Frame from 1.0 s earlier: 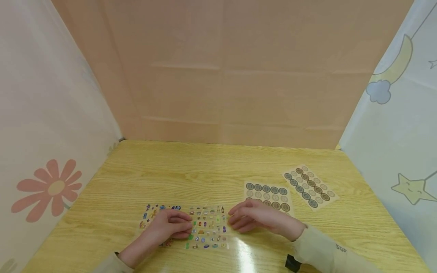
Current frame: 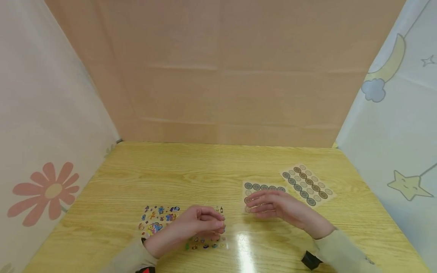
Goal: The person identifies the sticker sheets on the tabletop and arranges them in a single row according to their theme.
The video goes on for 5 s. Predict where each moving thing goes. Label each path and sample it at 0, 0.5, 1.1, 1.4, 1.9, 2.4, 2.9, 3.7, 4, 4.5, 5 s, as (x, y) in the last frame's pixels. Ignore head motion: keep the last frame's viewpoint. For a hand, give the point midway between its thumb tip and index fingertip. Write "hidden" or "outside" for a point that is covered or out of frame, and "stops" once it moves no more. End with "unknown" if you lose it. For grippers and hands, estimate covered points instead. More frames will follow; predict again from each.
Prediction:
kraft sheet of round stickers: (264, 189) (264, 189) (264, 189) (264, 189) (264, 189) (264, 189) (264, 189) (264, 189) (265, 197) (263, 196) (263, 202)
left hand: (225, 225) (240, 213) (251, 189) (250, 180) (251, 177) (254, 186) (252, 187) stops
right hand: (259, 200) (280, 192) (301, 195) (305, 200) (310, 206) (309, 208) (309, 208) (313, 208) (310, 208) (304, 204) (295, 207)

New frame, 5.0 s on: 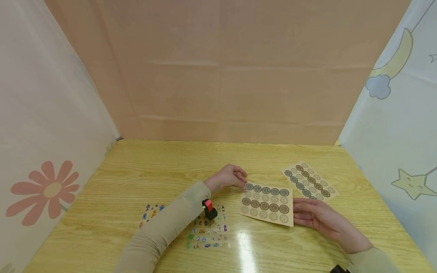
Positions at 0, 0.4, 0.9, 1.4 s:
kraft sheet of round stickers: (267, 203) (263, 205) (274, 198) hidden
right hand: (298, 206) (292, 207) (304, 198) unknown

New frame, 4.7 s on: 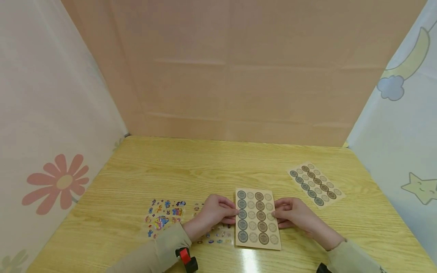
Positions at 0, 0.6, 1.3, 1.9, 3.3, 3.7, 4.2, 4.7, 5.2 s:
left hand: (241, 212) (243, 215) (243, 216) (243, 216) (243, 215) (244, 210) (255, 198) (278, 189) unknown
right hand: (276, 213) (279, 215) (280, 214) (279, 215) (280, 215) (281, 211) (285, 203) (310, 188) unknown

